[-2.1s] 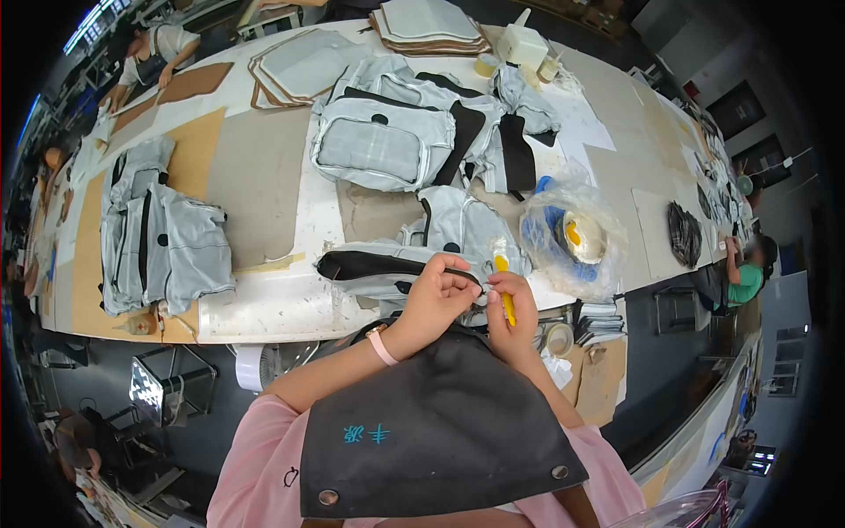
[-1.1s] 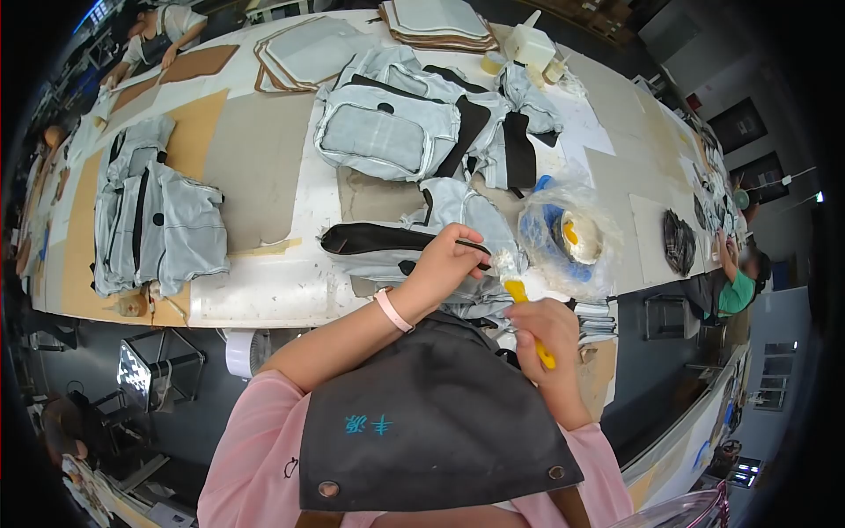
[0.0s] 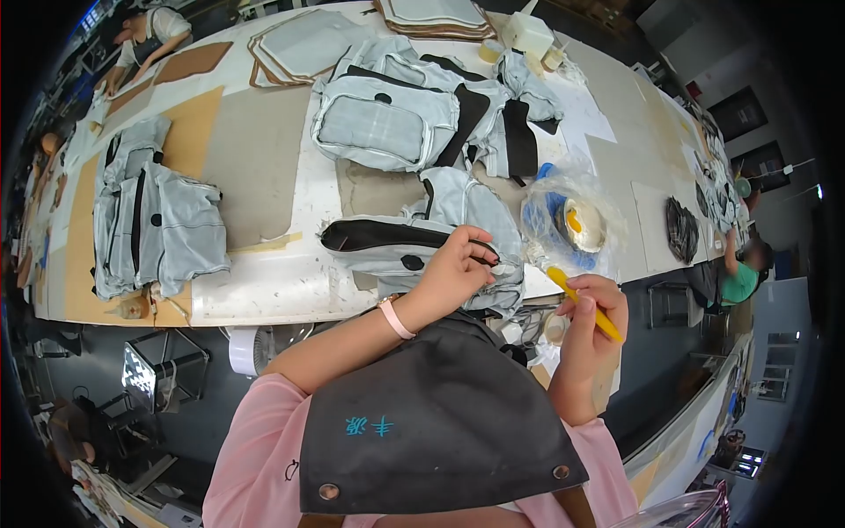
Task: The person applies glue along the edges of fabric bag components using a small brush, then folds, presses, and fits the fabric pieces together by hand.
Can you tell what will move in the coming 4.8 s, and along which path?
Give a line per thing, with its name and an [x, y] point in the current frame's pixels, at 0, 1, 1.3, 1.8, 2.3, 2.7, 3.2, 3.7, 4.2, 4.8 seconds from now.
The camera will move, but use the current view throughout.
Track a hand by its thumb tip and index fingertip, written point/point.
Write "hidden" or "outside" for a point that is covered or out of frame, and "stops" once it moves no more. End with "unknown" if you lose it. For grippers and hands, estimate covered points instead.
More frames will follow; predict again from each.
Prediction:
yellow-handled glue brush: [566, 286] [513, 278] [521, 281] [510, 284] [538, 266] [555, 258] [568, 276] [562, 266] [532, 255] [555, 260]
left hand: [488, 271]/[489, 240] [494, 259]/[479, 217] [483, 256]/[474, 213] [476, 256]/[472, 215] [486, 253]/[475, 220] [495, 255]/[484, 242] [492, 253]/[490, 252] [490, 271]/[490, 264] stops
right hand: [583, 298]/[582, 295] [512, 301]/[518, 294] [520, 303]/[527, 296] [511, 311]/[517, 302] [538, 295]/[545, 286] [565, 269]/[567, 263] [589, 278]/[586, 279] [595, 244]/[587, 257] [533, 232]/[547, 242] [564, 230]/[569, 236]

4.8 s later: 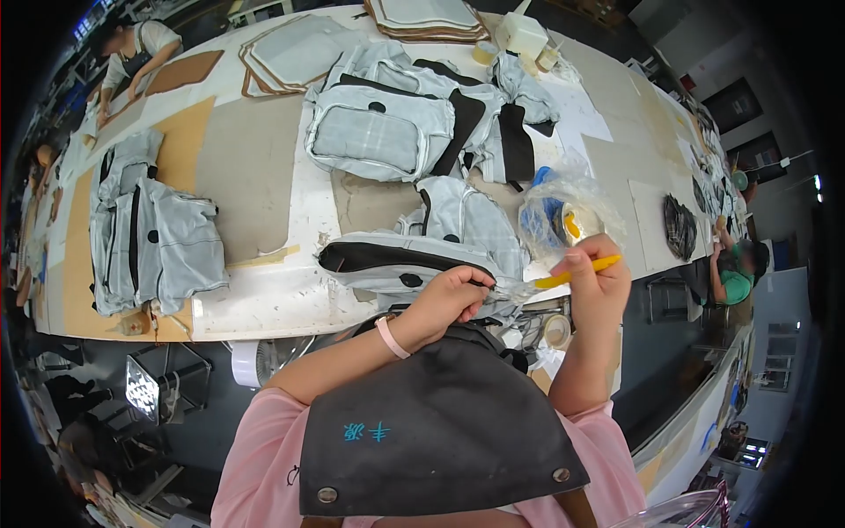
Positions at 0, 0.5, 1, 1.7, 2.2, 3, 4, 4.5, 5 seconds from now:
yellow-handled glue brush: [554, 280] [532, 296] [550, 306] [532, 308] [547, 277] [533, 242] [527, 304] [576, 275] [589, 235]
gray fabric bag piece with black lining: [404, 267] [403, 266] [402, 265] [403, 265] [403, 265] [402, 265] [401, 263] [409, 269] [427, 226]
left hand: [487, 290]/[492, 285] [479, 284]/[489, 283] [490, 288]/[489, 280] [490, 286]/[491, 279] [493, 284]/[492, 277] [495, 284]/[493, 278] [482, 262]/[490, 272] [361, 251]/[344, 247] [360, 216]/[354, 197]
right hand: [564, 249]/[569, 255] [517, 327]/[542, 300] [545, 341]/[565, 306] [511, 348]/[541, 314] [528, 318]/[548, 298] [512, 282]/[511, 272] [516, 338]/[531, 312] [603, 308]/[596, 278] [609, 257]/[605, 241]

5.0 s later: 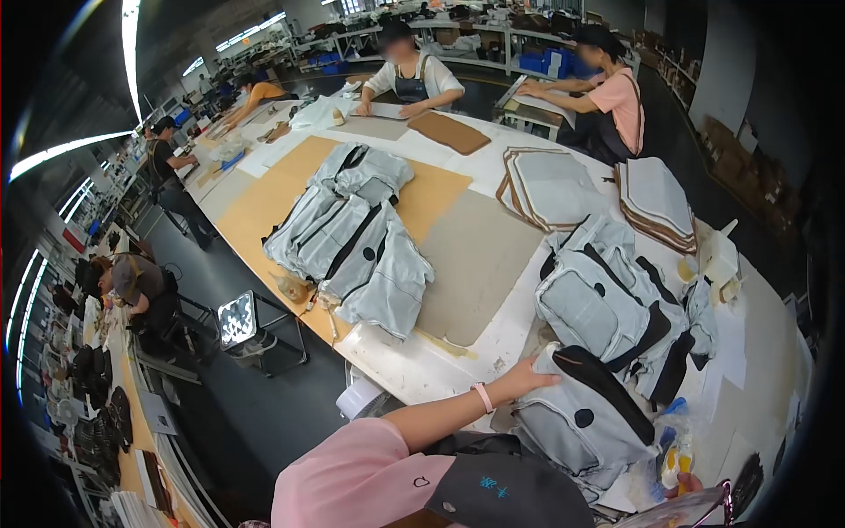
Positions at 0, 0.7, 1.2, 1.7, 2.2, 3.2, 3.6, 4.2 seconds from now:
yellow-handled glue brush: [684, 469] [682, 420] [694, 449] [685, 480] [645, 459] [635, 432] [626, 426] [628, 426]
gray fabric bag piece with black lining: [588, 409] [404, 182] stops
gray fabric bag piece with black lining: [615, 418] [615, 418] [615, 418] [613, 440] [634, 409] [573, 443] [559, 433] [585, 430]
left hand: [558, 378]/[559, 359] [408, 217]/[393, 217] [567, 336]/[558, 343] [592, 427]/[572, 422] [626, 374]/[620, 385] [564, 414]/[556, 415] [554, 446]/[563, 425] [561, 455]/[564, 406]
right hand: [686, 488]/[690, 477] [686, 438]/[689, 427] [690, 472]/[696, 459] [681, 494]/[686, 487] [609, 475]/[626, 456] [614, 444]/[613, 449] [603, 440]/[603, 445] [602, 440]/[603, 444]

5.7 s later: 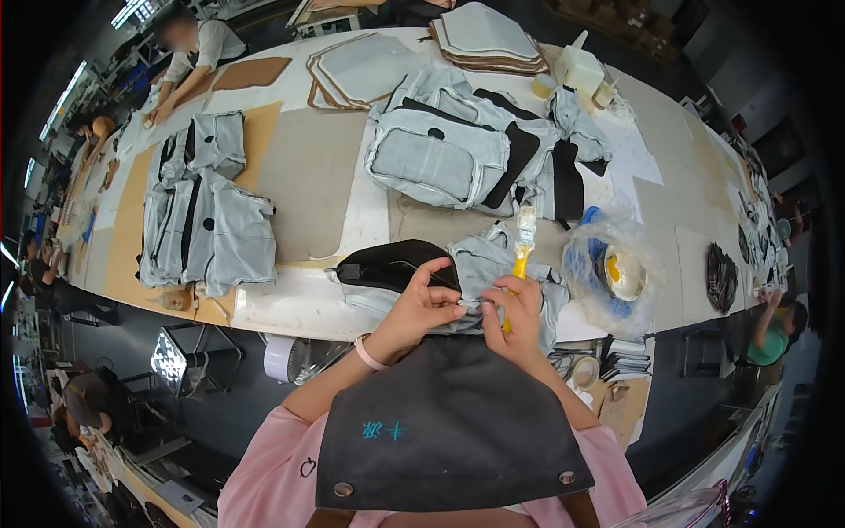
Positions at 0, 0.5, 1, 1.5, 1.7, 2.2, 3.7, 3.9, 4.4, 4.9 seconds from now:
yellow-handled glue brush: [519, 268] [507, 266] [508, 266] [554, 299] [530, 298] [540, 314] [517, 315] [545, 299] [549, 300] [553, 302]
left hand: [461, 312]/[451, 264] [464, 311]/[456, 265] [469, 306]/[463, 267] [477, 279]/[468, 258] [481, 277]/[472, 258] [478, 277]/[471, 262] [478, 277]/[476, 257] [486, 296]/[480, 261] [471, 278]/[462, 252] [479, 290]/[475, 258]
right hand: [486, 304]/[489, 294] [480, 302]/[484, 296] [486, 298]/[489, 292] [572, 316]/[566, 303] [537, 313]/[536, 305] [542, 329]/[543, 326] [518, 334]/[518, 330] [540, 320]/[537, 310] [556, 316]/[548, 306] [555, 308]/[549, 302]

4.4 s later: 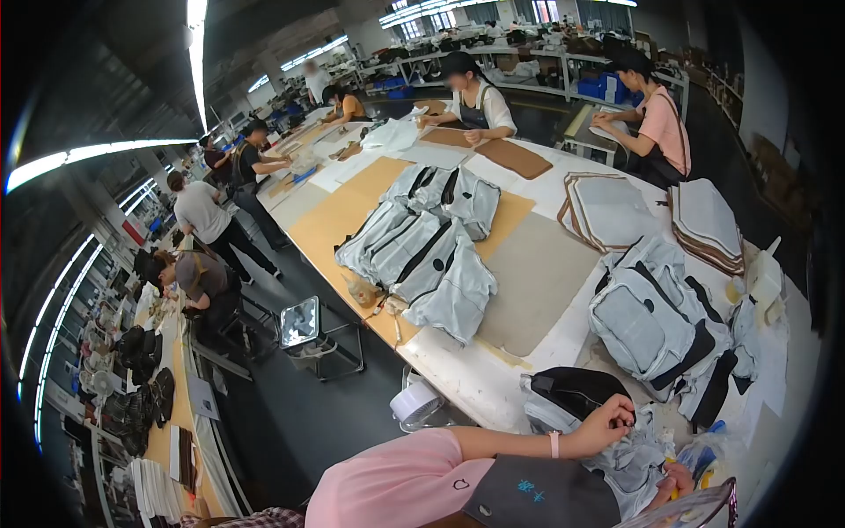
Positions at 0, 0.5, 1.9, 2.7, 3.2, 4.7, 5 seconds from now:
yellow-handled glue brush: [671, 467] [665, 475] [668, 469] [664, 459] [675, 453] [649, 465] [661, 470]
left hand: [625, 432]/[631, 410] [623, 445]/[636, 420] [625, 448]/[638, 427] [625, 450]/[637, 428] [627, 447]/[637, 427] [629, 430]/[638, 421] [625, 428]/[633, 416]
right hand: [668, 480]/[666, 472] [664, 480]/[662, 475] [680, 463]/[676, 466] [674, 456]/[673, 458] [660, 461]/[665, 459] [635, 478]/[645, 471] [653, 480]/[661, 474]

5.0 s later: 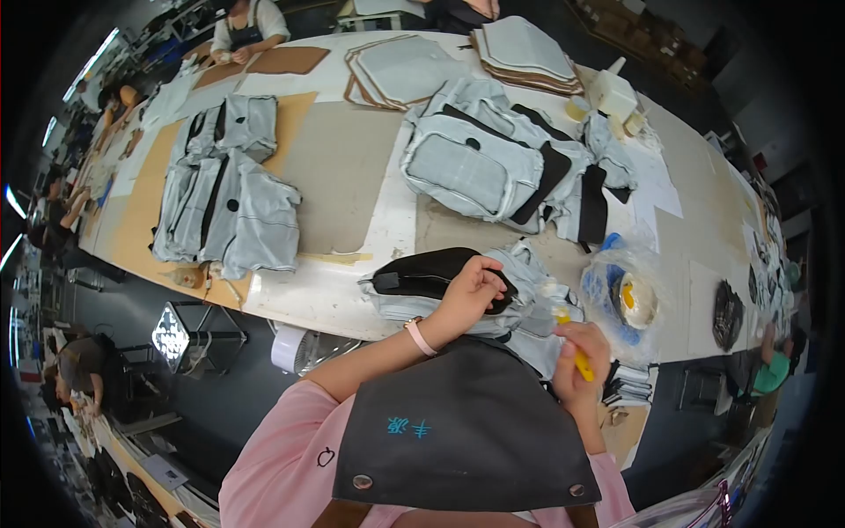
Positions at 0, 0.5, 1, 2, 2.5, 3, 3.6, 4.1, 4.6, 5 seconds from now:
yellow-handled glue brush: [566, 327] [574, 314] [581, 321] [592, 310] [552, 283] [561, 282] [561, 288] [554, 296] [555, 296] [550, 308]
gray fabric bag piece with black lining: [436, 285] [444, 300] [444, 300] [397, 267] [460, 251] [476, 254] [475, 265] [446, 295] [444, 305] [442, 307]
left hand: [498, 285]/[500, 269] [334, 264]/[336, 257] [337, 294]/[333, 276] [335, 227]/[331, 221] [516, 299]/[513, 288] [511, 311]/[508, 299] [509, 313]/[509, 280] [502, 320]/[507, 286] [508, 332]/[514, 296] [516, 336]/[516, 307]
right hand: [563, 341]/[569, 333] [577, 322]/[574, 314] [573, 325]/[570, 312] [587, 315]/[588, 302] [515, 319]/[528, 284] [534, 309]/[548, 293] [532, 317]/[546, 297] [522, 321]/[534, 299] [531, 322]/[536, 304] [534, 327]/[536, 317]

